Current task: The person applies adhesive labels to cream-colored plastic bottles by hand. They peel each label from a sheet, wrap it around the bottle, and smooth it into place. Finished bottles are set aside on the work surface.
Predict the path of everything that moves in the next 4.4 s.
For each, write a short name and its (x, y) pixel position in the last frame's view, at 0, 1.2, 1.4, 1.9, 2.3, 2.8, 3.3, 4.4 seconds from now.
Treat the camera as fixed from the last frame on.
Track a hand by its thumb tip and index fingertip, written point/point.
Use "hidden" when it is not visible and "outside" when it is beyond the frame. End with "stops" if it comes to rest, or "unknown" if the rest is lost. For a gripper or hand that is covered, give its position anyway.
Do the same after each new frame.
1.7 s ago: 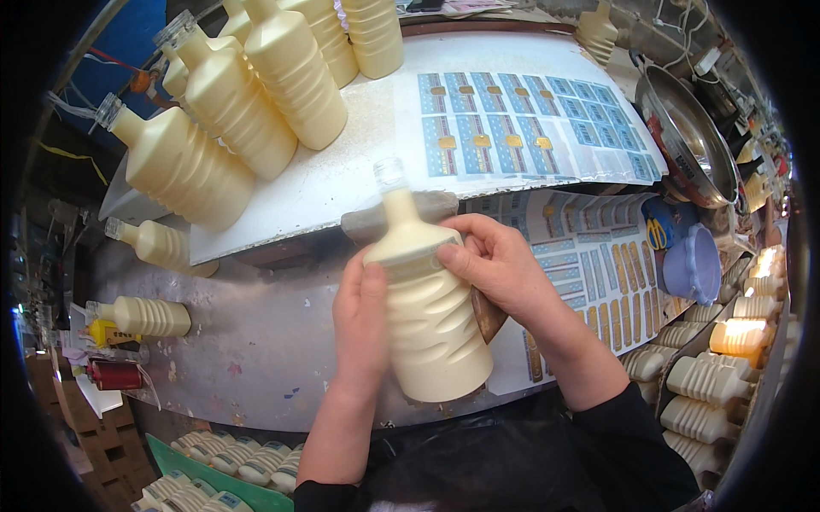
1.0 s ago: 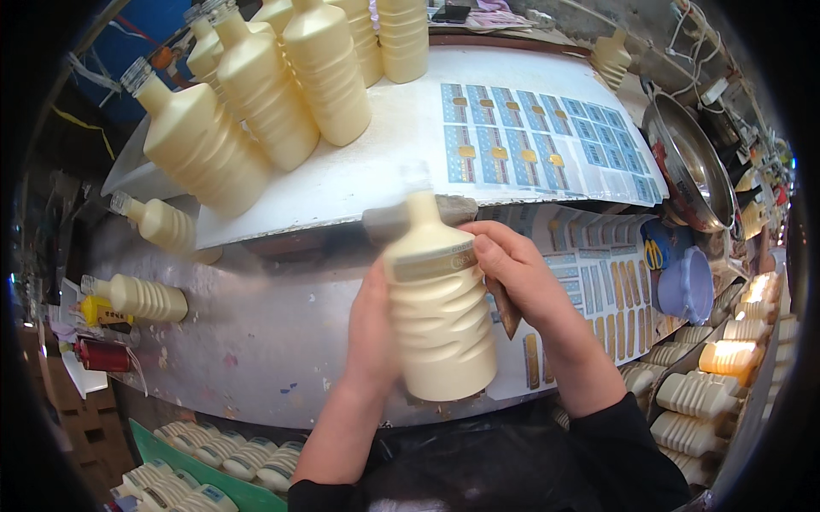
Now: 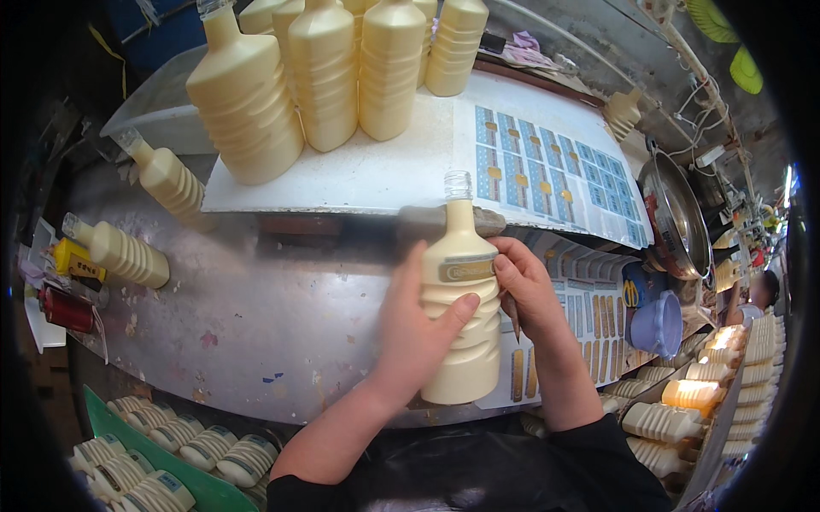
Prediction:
cream ribbed bottle: (461, 312) (446, 307) (444, 304) (446, 311) (449, 311) (448, 310) (450, 320) (455, 310)
brown squeegee card: (510, 312) (498, 361) (496, 361) (494, 324) (498, 322) (497, 322) (455, 210) (479, 209)
gold oblong label: (466, 269) (445, 263) (442, 262) (442, 260) (444, 260) (445, 259) hidden (441, 267)
left hand: (469, 298)/(421, 247) (438, 330)/(411, 274) (435, 328)/(405, 270) (397, 248)/(405, 246) (394, 250)/(404, 245) (398, 247)/(411, 244) (423, 249)/(407, 237) (469, 312)/(419, 249)
right hand: (496, 255)/(479, 249) (487, 298)/(472, 276) (480, 299)/(471, 278) (472, 254)/(464, 247) (477, 255)/(464, 250) (476, 255)/(466, 251) (470, 226)/(481, 189) (487, 217)/(495, 184)

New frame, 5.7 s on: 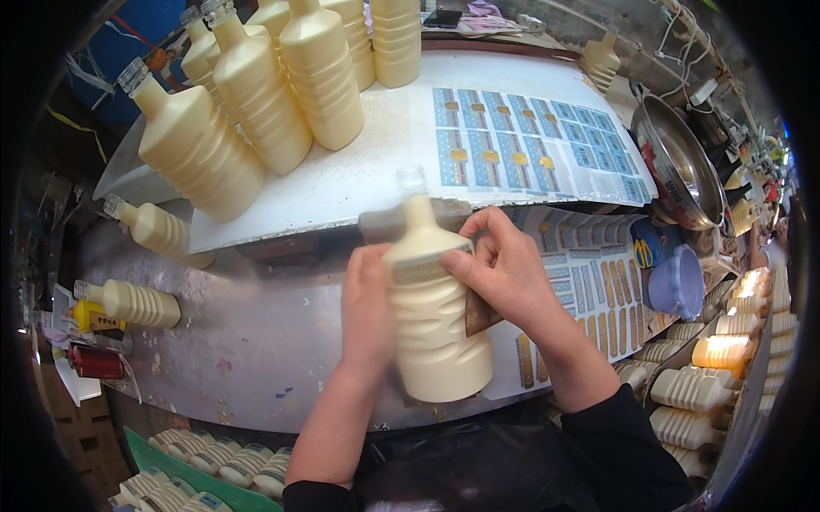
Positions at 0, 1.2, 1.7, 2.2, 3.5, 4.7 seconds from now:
brown squeegee card: (480, 308) (495, 258) (397, 279) hidden (467, 213) (454, 212)
left hand: (383, 256)/(391, 250) (400, 264)/(391, 253) (361, 276)/(392, 265) (348, 282)/(395, 262) (405, 272)/(387, 256) (443, 338)/(388, 290)
right hand: (448, 260)/(468, 242) (500, 241)/(494, 228) (425, 331)/(404, 304) (410, 339)/(382, 309) (474, 208)/(470, 178) (462, 207)/(460, 176)

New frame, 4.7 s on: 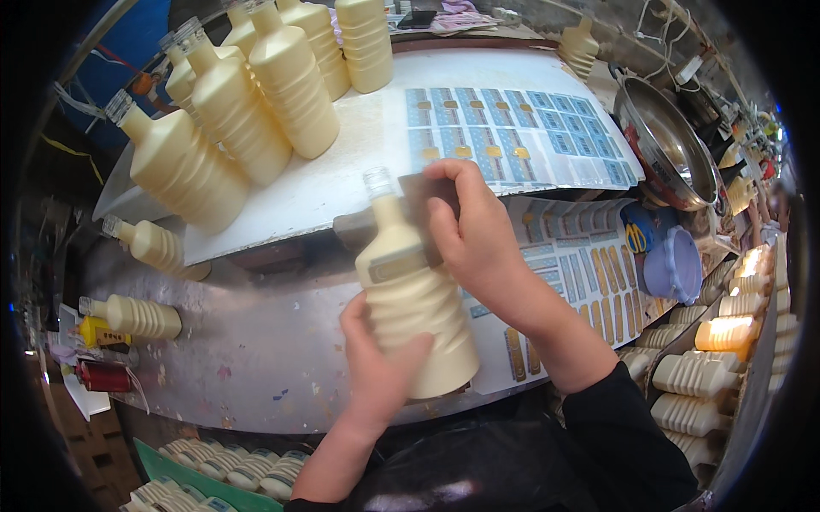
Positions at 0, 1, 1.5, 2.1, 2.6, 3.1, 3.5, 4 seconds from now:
brown squeegee card: (427, 209) (406, 214) (445, 201) (465, 230) (400, 270) (446, 257) (473, 248) (443, 267)
left hand: (426, 333)/(372, 289) (439, 332)/(381, 283) (420, 334)/(368, 263) (373, 267)/(349, 242) (348, 255)/(360, 254) (358, 298)/(356, 259) (429, 328)/(365, 263) (429, 319)/(351, 262)
right hand: (433, 203)/(430, 173) (417, 211)/(411, 183) (456, 203)/(451, 175) (471, 220)/(463, 189) (421, 308)/(410, 284) (361, 301)/(357, 281) (468, 245)/(473, 227) (453, 277)/(456, 255)

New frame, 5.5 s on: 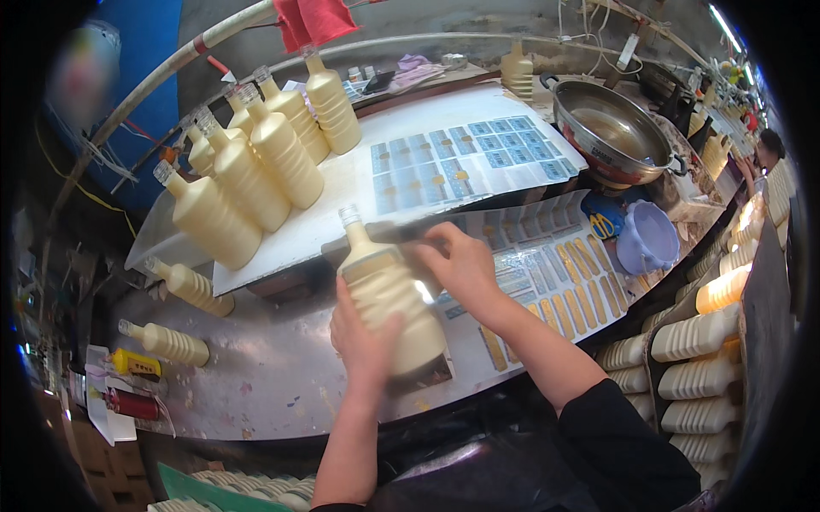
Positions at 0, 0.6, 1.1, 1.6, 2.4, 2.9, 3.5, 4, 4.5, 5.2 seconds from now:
brown squeegee card: (423, 260) (484, 255) (499, 244) (429, 374) (472, 379) (472, 378) (475, 375) (471, 379) (478, 372) (477, 385)
blue label with gold emblem: (457, 178) (457, 178) (462, 190) (392, 356) (409, 352) (409, 351) (408, 351) (408, 352) (408, 352) (398, 353)
left hand: (397, 315)/(338, 278) (405, 348)/(348, 316) (412, 363)/(358, 325) (419, 379)/(357, 333) (387, 348)/(362, 326) (389, 349)/(362, 326) (375, 352)/(356, 325) (383, 351)/(359, 326) (399, 367)/(357, 331) (407, 364)/(372, 334)
right hand: (423, 247)/(434, 237) (472, 215)/(471, 200) (483, 212)/(479, 205) (443, 364)/(432, 355) (429, 341)/(426, 326) (429, 339)/(425, 330) (436, 332)/(429, 329) (433, 336)/(425, 324) (445, 329)/(431, 323) (447, 336)/(427, 320)

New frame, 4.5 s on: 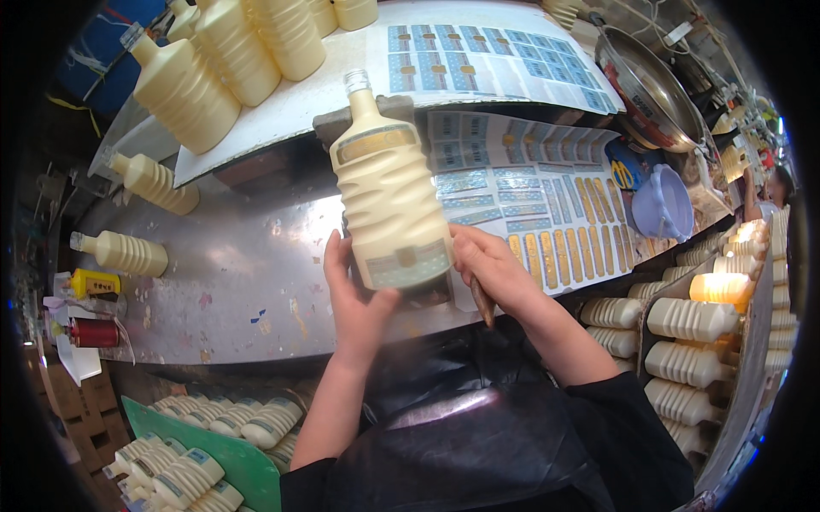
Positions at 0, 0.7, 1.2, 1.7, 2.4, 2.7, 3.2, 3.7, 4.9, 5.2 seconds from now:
brown squeegee card: (482, 300) (483, 316) (493, 292) (481, 306) (479, 286) (442, 251) (435, 274) (470, 266) (432, 267) (427, 268)
blue label with gold emblem: (406, 264) (394, 264) (428, 253) (411, 260) (409, 264) (404, 266) (407, 263) (411, 263) stops
left hand: (392, 281)/(341, 233) (400, 279)/(360, 237) (427, 275)/(368, 239) (383, 271)/(351, 233) (387, 265)/(350, 234) (386, 267)/(349, 234) (358, 262)/(345, 234) (370, 255)/(347, 229) (417, 275)/(365, 237) (417, 274)/(369, 239)
right hand: (452, 241)/(432, 232) (455, 250)/(431, 228) (464, 221)/(453, 254) (446, 243)/(434, 217) (458, 238)/(447, 212) (451, 257)/(441, 233) (441, 286)/(435, 265) (474, 256)/(478, 237) (434, 280)/(435, 255) (429, 280)/(431, 256)

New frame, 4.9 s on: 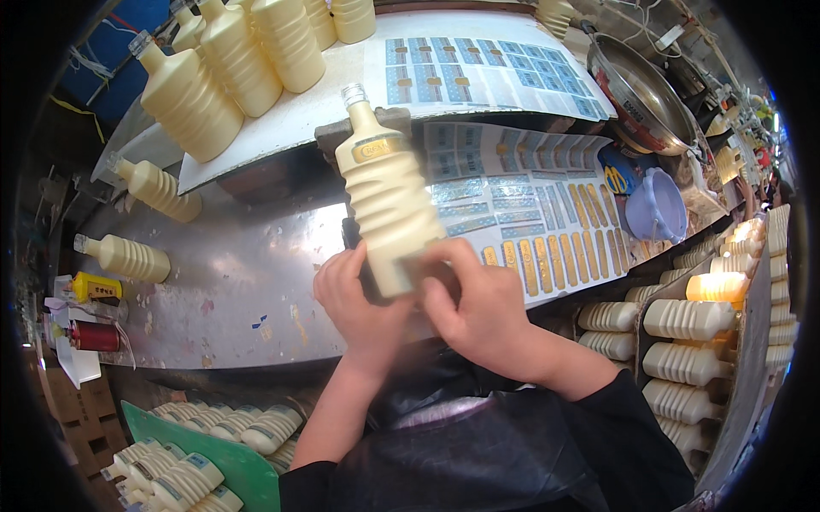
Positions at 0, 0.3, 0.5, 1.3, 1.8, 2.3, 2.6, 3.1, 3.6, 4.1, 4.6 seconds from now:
brown squeegee card: (428, 271) (422, 272) (431, 273) (444, 275) (457, 270) (459, 271) (416, 279) (459, 268) (463, 244) (461, 261) hidden
blue label with gold emblem: (413, 269) (413, 269) (412, 269) (409, 270) (405, 269) (403, 271) (388, 275) (400, 269) (400, 270) (402, 267) (405, 264)
left hand: (414, 280)/(364, 243) (414, 280)/(367, 245) (414, 280)/(367, 245) (411, 288)/(353, 247) (364, 265)/(345, 244) (358, 264)/(343, 240) (356, 259)/(337, 238) (356, 264)/(339, 236) (365, 275)/(347, 242) stops
right hand: (430, 283)/(431, 260) (425, 284)/(426, 260) (432, 281)/(434, 257) (445, 270)/(449, 247) (458, 263)/(464, 242) (466, 261)/(470, 242) (430, 283)/(434, 257) (465, 260)/(472, 242) (464, 245)/(472, 218) (449, 260)/(452, 246) (424, 317)/(402, 296)

